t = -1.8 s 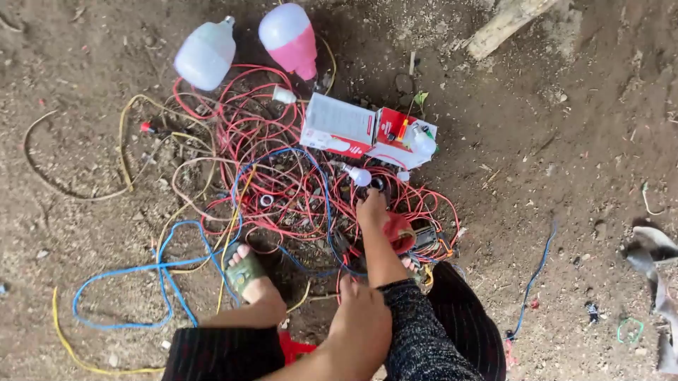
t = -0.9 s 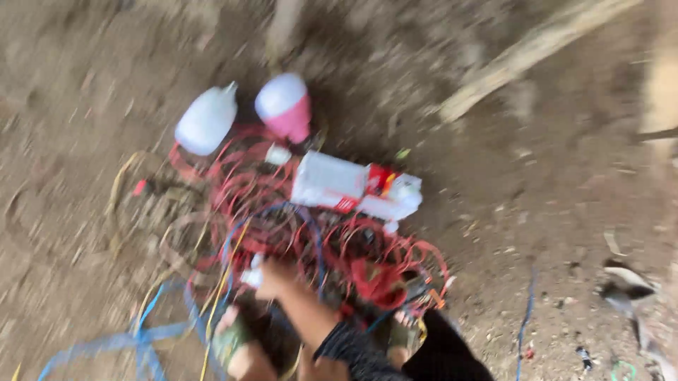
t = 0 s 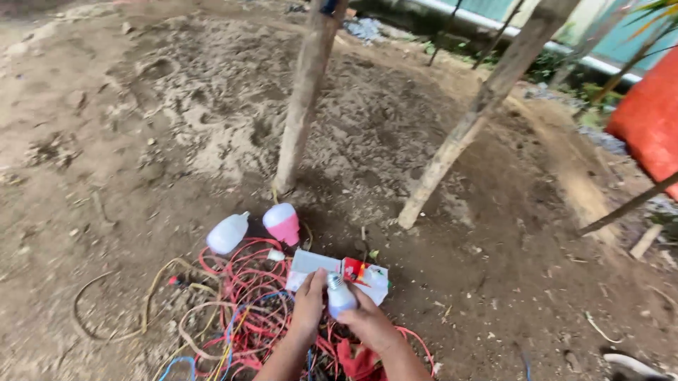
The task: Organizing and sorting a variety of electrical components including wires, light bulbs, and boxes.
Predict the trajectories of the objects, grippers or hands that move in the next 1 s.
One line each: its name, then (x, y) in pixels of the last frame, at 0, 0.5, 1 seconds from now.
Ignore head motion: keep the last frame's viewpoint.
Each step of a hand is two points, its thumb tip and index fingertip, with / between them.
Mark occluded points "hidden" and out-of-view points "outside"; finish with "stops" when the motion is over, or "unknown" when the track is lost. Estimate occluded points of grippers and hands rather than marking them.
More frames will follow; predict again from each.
small white light bulb: (340, 296) (376, 305) (368, 310)
left hand: (322, 271)/(332, 273) (336, 271)/(342, 282) (354, 277)/(353, 287)
right hand: (336, 316)/(335, 282) (366, 321)/(379, 295) (360, 321)/(369, 294)

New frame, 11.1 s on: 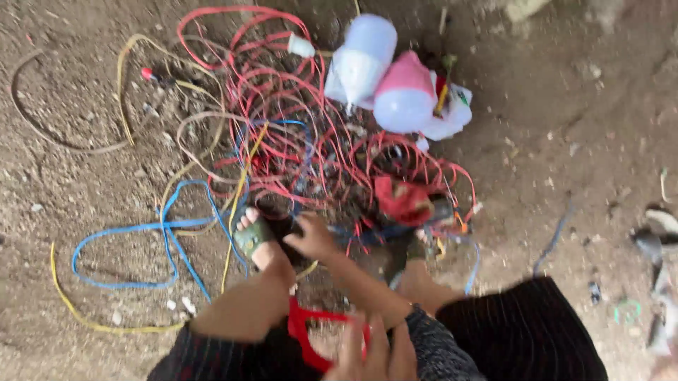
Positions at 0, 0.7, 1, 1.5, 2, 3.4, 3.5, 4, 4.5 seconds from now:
red cloth: (405, 201) (405, 201) (412, 195) (464, 225) outside outside outside (621, 321) (534, 222)
left hand: (414, 334)/(404, 327) (391, 297)/(380, 288) (417, 272)/(408, 262) (441, 264)/(462, 193) outside outside outside (431, 240)/(428, 235) (429, 186)/(430, 191)
right hand: (291, 233)/(300, 207) (429, 244)/(433, 233) (420, 214)/(430, 205) (515, 227)/(489, 214) (455, 323)/(459, 298) outside/(520, 361) outside/(509, 357) (565, 240)/(595, 230) (499, 205)/(503, 197)

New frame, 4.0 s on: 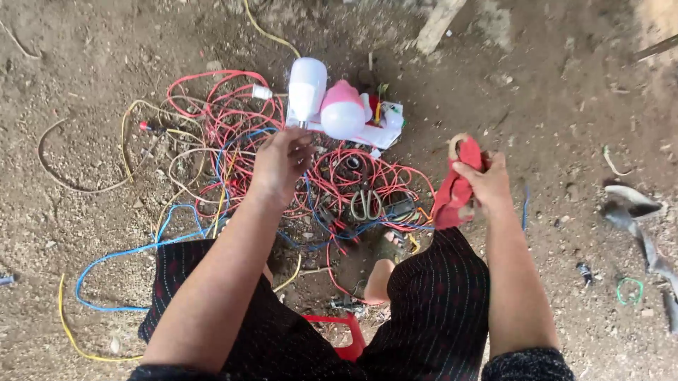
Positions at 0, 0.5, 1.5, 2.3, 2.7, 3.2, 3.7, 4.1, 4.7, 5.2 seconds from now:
small white light bulb: (392, 117) (392, 117) (392, 117) (392, 117) (392, 117) (392, 117) (399, 117) (376, 122) (317, 138) (321, 168)
white bulb socket adapter: (375, 153) (375, 153) (375, 153) (373, 151) (402, 134) (409, 114) (417, 116) (405, 109) (365, 117) (359, 157)
red cloth: (458, 182) (429, 196) (402, 158) (407, 170) stops
left hand: (301, 133)/(304, 136) (296, 105)/(301, 112) (329, 146)/(332, 137) unknown
right hand: (448, 169)/(473, 161) (425, 179)/(430, 174) (405, 158)/(412, 143) (375, 148)/(374, 145) (393, 131)/(394, 127) (389, 126)/(404, 108) (391, 113)/(409, 111) (373, 131)/(395, 96) (364, 141)/(384, 107) (366, 223)/(399, 117)

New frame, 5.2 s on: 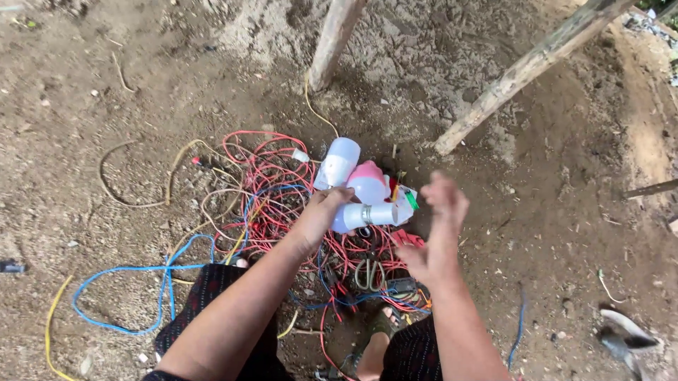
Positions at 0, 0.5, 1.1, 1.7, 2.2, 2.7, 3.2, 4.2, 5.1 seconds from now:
small white light bulb: (349, 217) (374, 235) (365, 234) (380, 226) (376, 225) (406, 195) (432, 185) (405, 186) (412, 180)
white bulb socket adapter: (382, 214) (394, 233) (391, 235) (393, 225) (386, 224) (424, 176) (434, 168) (406, 175) (411, 171)
red cloth: (409, 242) (409, 242) (409, 242) (409, 242) (409, 242) (409, 242) (409, 242) (409, 242) (434, 212)
left hand: (353, 193)/(359, 202) (377, 215)/(379, 222) (375, 214)/(377, 226) (371, 216)/(371, 216) (368, 215)/(363, 216) (403, 198)/(385, 183) (367, 274)/(361, 256) (361, 282)/(356, 260) (361, 297)/(356, 273)
right hand: (398, 249)/(432, 181) (412, 228)/(416, 171) (380, 244)/(387, 222) (393, 207)/(382, 220) (387, 206)/(377, 224) (417, 170)/(410, 173) (426, 181)/(431, 178) (405, 184)/(415, 181) (452, 198)/(451, 191)

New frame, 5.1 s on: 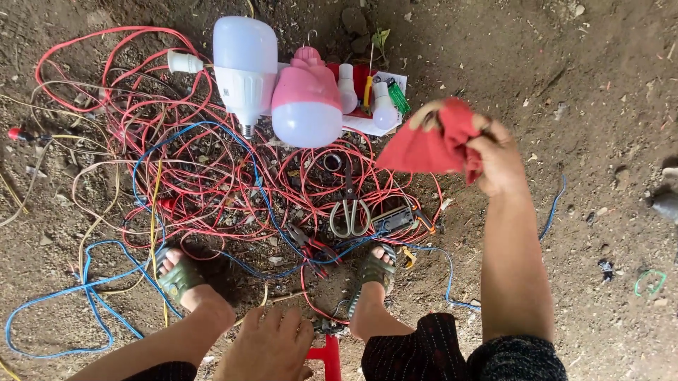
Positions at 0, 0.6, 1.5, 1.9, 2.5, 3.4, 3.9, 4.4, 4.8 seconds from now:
red cloth: (436, 141) (369, 76) (367, 81) (369, 93) stops
red-handled pliers: (309, 248) (309, 248) (309, 248) (309, 248) (309, 248) (309, 248) (305, 244) (329, 279) (345, 329)
orange-handled screwdriver: (423, 219) hidden hidden hidden (415, 217) (334, 255) (332, 246) (339, 258) (347, 268)
left hand: (310, 372)/(301, 326) (313, 371)/(305, 329) (314, 369)/(307, 326) (315, 368)/(309, 328) (314, 378)/(309, 342) outside outside outside outside
right hand: (467, 142)/(466, 125) (378, 109)/(385, 75) (390, 93)/(392, 90) (378, 122)/(384, 119) (419, 226)/(418, 209) (325, 257)/(330, 256) (318, 259)/(320, 252) (327, 308)/(326, 295) outside/(322, 361)

